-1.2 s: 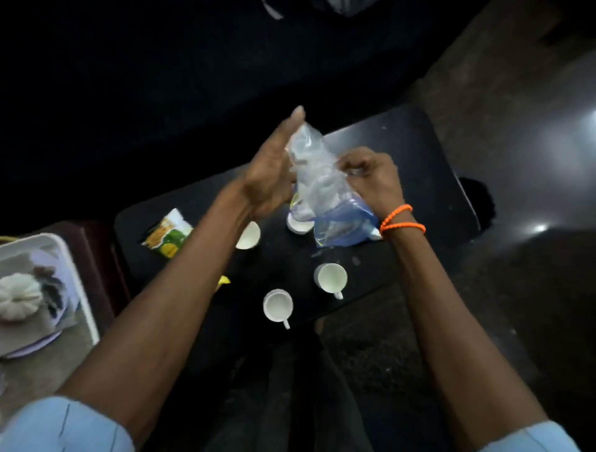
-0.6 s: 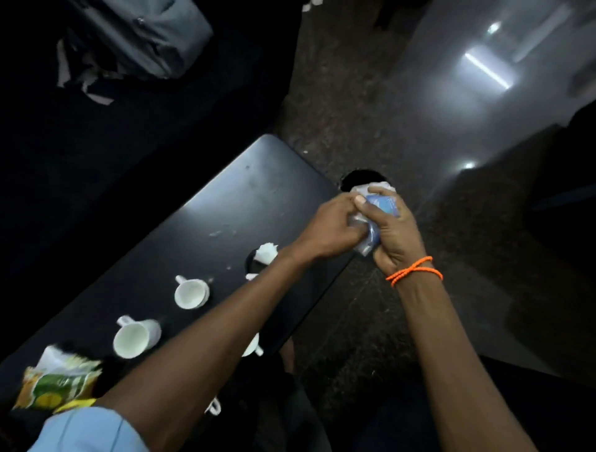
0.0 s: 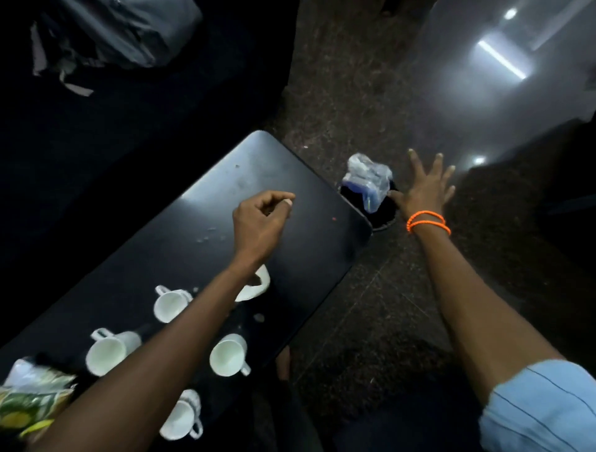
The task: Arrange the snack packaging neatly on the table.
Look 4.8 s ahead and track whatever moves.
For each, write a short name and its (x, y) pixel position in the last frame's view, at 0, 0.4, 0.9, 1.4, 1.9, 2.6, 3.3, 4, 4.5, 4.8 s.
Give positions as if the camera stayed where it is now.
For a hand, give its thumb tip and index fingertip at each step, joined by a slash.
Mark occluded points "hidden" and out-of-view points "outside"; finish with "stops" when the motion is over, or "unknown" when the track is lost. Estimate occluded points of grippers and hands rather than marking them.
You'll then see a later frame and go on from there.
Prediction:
yellow snack packet: (35, 430) (35, 430) (35, 430) outside outside (81, 280) (105, 284) (78, 291) stops
green snack packet: (26, 408) (26, 408) (26, 408) (26, 408) (26, 408) (26, 408) (26, 408) (26, 405) outside (41, 312)
left hand: (287, 202)/(295, 200) (138, 233)/(148, 225) outside outside outside (82, 317)/(71, 322) (112, 300)/(93, 264) outside outside (10, 304)/(37, 302)
right hand: (390, 198)/(410, 154) (261, 185)/(271, 145) outside outside/(67, 447) (1, 409)/(9, 385) (105, 273)/(112, 254) (117, 295)/(110, 257) (22, 413)/(33, 380) outside (31, 323)/(47, 296)

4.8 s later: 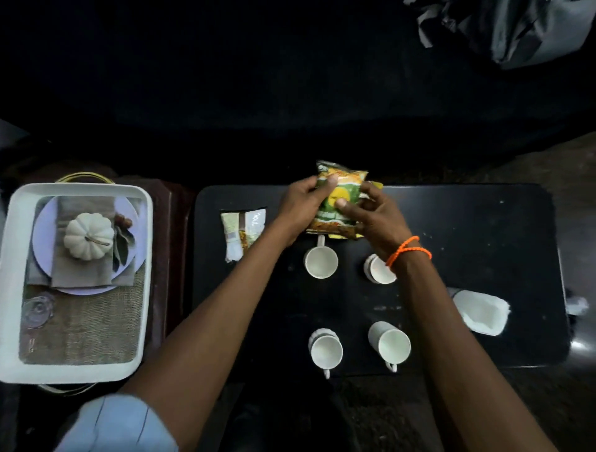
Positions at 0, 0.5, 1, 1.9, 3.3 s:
green snack packet: (337, 201) (417, 210) (419, 208) (409, 206) (409, 206)
snack packet with white back: (242, 233) (242, 233) (242, 233) (246, 221) (278, 201)
left hand: (336, 181)/(337, 190) (407, 203)/(398, 198) (416, 203)/(396, 191) (238, 223)/(240, 215) (271, 211)/(257, 189)
right hand: (336, 206)/(343, 191) (409, 218)/(431, 201) (412, 209)/(436, 193) (246, 236)/(263, 219) (285, 216)/(284, 193)

